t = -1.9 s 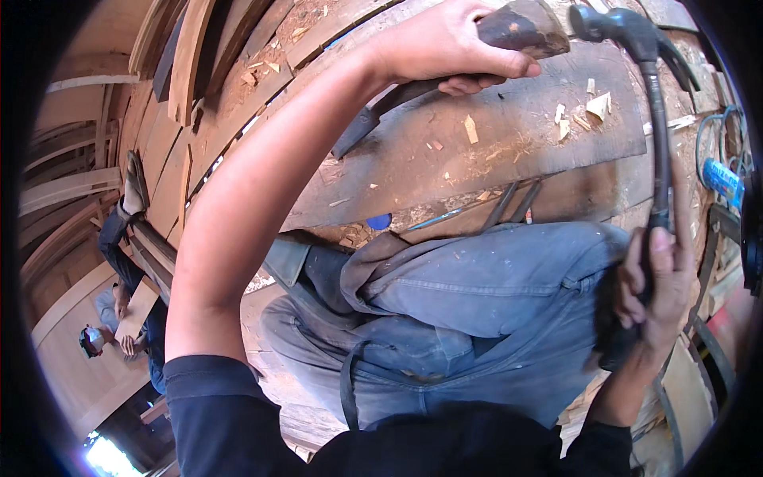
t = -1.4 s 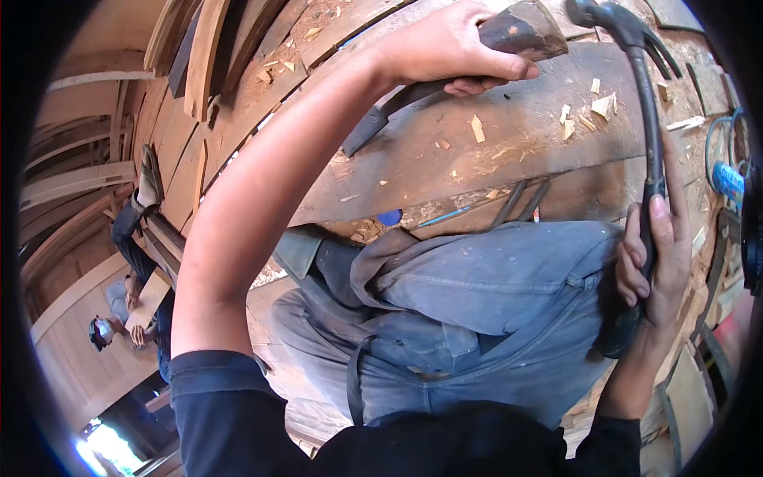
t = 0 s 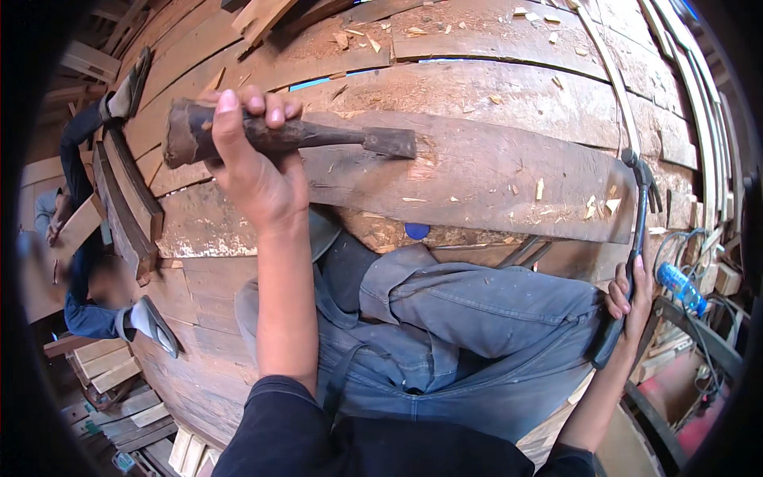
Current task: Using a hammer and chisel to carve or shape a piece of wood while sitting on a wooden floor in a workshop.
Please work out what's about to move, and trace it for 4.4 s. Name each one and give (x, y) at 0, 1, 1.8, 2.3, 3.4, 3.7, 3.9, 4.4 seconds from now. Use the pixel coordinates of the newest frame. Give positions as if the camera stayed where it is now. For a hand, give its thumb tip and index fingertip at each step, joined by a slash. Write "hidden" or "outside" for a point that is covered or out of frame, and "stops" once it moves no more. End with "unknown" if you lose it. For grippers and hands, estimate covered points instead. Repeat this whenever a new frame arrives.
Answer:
wooden-handled chisel: (292, 135) (279, 148) (305, 144) (316, 135) (290, 141) stops
claw hammer with black grip: (637, 250) (634, 252) hidden hidden (586, 362) (591, 346) (592, 346) (596, 341)
left hand: (225, 100)/(223, 102) (229, 118)/(226, 110) (284, 104)/(291, 110) (296, 99)/(300, 102) (273, 101)/(271, 105) (268, 102)/(258, 102) (265, 105)/(259, 104) (276, 100)/(280, 104)

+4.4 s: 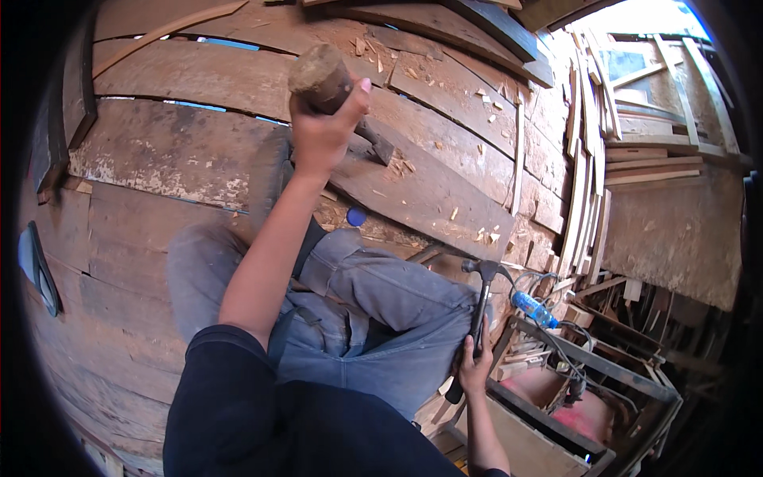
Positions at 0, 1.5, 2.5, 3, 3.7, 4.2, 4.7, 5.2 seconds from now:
wooden-handled chisel: (349, 113) (358, 111) (355, 110) (330, 118) (333, 109) (328, 112) (341, 117) (339, 121)
claw hammer with black grip: (477, 326) hidden (483, 37) (491, 288) (483, 276) stops
left hand: (368, 83)/(356, 84) (378, 94)/(364, 83) (368, 87)/(360, 86) (315, 83)/(304, 79) (285, 69)/(291, 47) (295, 63)/(288, 60) (324, 72)/(318, 63) (333, 83)/(326, 80)
right hand: (470, 338)/(485, 317) (643, 8)/outside (525, 127)/(492, 10) (489, 292)/(501, 271) (480, 288)/(490, 268) (479, 287)/(489, 267) (481, 286)/(489, 266) (478, 284)/(490, 260)

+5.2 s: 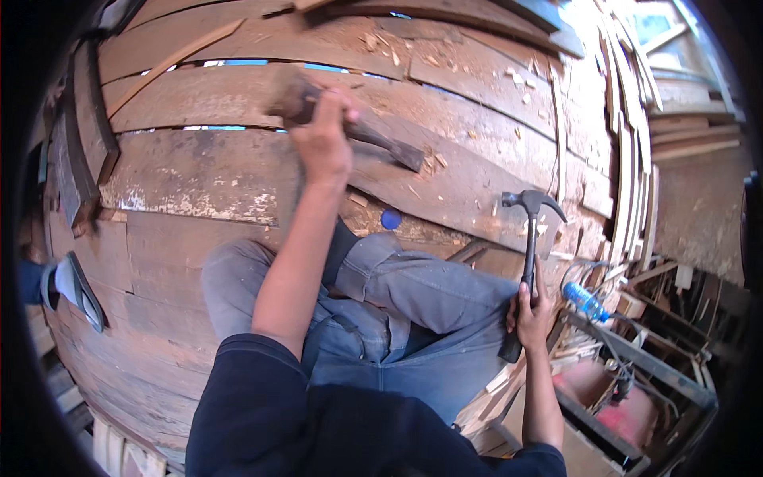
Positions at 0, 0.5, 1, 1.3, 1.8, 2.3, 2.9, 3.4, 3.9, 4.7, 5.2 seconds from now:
wooden-handled chisel: (349, 128) (364, 124) (343, 136) (305, 94) (254, 147) (241, 145) (244, 147) (248, 146) (273, 152) (380, 133) (367, 131)
claw hammer with black grip: (528, 272) hidden (594, 215) (528, 305) (514, 291) (515, 288) (515, 288) (515, 288) (514, 296) (509, 276) (518, 280)
left hand: (336, 89)/(326, 86) (379, 96)/(369, 96) (324, 97)/(316, 104) (226, 95)/(245, 99) (180, 142)/(184, 146) (183, 138)/(185, 138) (186, 137)/(186, 137) (193, 133)/(192, 133) (202, 134)/(212, 131) (358, 95)/(357, 87) (347, 89)/(343, 85)

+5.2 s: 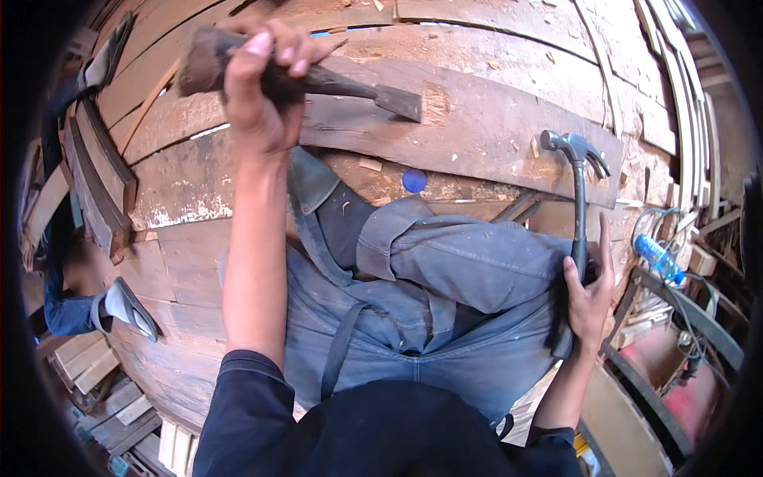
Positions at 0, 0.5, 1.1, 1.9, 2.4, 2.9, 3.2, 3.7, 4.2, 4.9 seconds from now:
wooden-handled chisel: (310, 79) (298, 78) (324, 68) (309, 80) (316, 83) (315, 77) (321, 75) (322, 73) (308, 95) (395, 218)
claw hammer with black grip: (579, 238) (588, 41) hidden outside outside hidden hidden hidden (625, 277) (591, 289)
left hand: (259, 43)/(262, 41) (307, 42)/(300, 41) (329, 40)/(330, 35) (311, 44)/(315, 44) (314, 44)/(314, 46) (314, 42)/(318, 49) (322, 45)/(325, 46) (319, 41)/(324, 43) (297, 59)/(295, 64) (456, 220)/(443, 215)
right hand: (569, 264)/(602, 216) (628, 163)/(599, 3) unknown

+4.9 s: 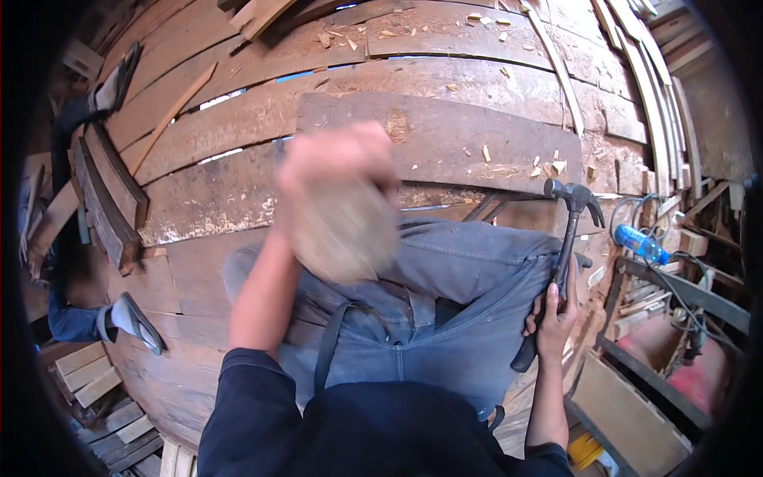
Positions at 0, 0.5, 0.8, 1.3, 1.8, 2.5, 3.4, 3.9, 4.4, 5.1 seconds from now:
wooden-handled chisel: (352, 197) (448, 214) (489, 126) (487, 118) (486, 125) (486, 123) (484, 139) (483, 134) (482, 136) (476, 135)
claw hammer with black grip: (560, 272) (561, 271) (564, 272) (567, 270) (573, 271) (651, 249) (619, 268) (631, 267) (638, 274) (581, 266)
left hand: (396, 197)/(384, 192) (484, 256)/(491, 249) (546, 134)/(538, 107) (549, 123)/(552, 97) (551, 138)/(554, 109) (547, 136)/(545, 97) (531, 158)/(541, 134) (530, 149)/(536, 128) (527, 152)/(530, 130) (523, 157)/(530, 135)
right hand: (553, 283)/(570, 258) (555, 285)/(569, 263) (556, 284)/(572, 264) (560, 283)/(579, 261) (564, 286)/(584, 263) (638, 270)/(664, 234) (611, 283)/(636, 246) (629, 279)/(650, 250) (628, 287)/(655, 254) (580, 265)/(597, 246)

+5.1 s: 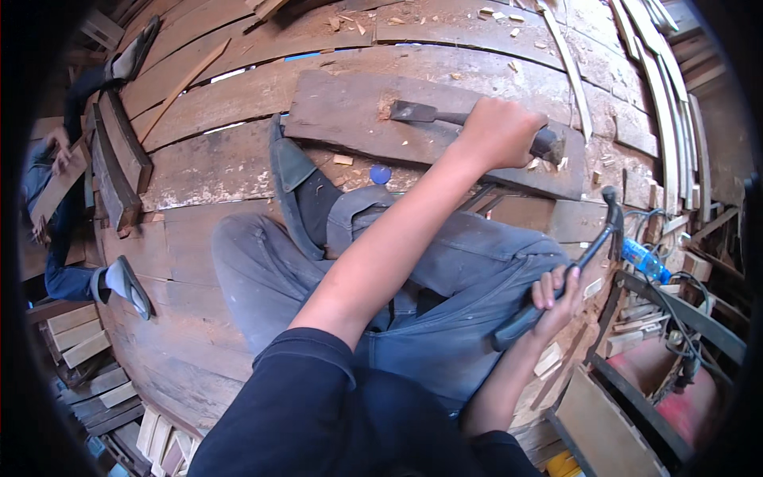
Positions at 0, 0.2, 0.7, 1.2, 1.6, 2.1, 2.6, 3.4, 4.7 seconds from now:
wooden-handled chisel: (475, 123) (475, 114) (470, 132) (480, 97) (475, 70) (472, 68) (479, 81) (481, 86) (474, 88)
claw hammer with black grip: (575, 270) (574, 266) (576, 262) (576, 262) (583, 258) (718, 222) (683, 176) (664, 175) (688, 207)
left hand: (521, 149)/(531, 127) (523, 143)/(529, 125) (517, 159)/(533, 140) (540, 106)/(549, 84) (533, 62)/(527, 41) (526, 58)/(523, 30) (537, 78)/(536, 58) (531, 82)/(533, 69) (523, 90)/(516, 65)
right hand: (573, 268)/(594, 252) (578, 271)/(596, 251) (579, 270)/(594, 246) (578, 269)/(595, 245) (583, 266)/(601, 243) (721, 222)/(742, 203) (679, 167)/(689, 140) (663, 164)/(664, 147) (694, 211)/(705, 189)

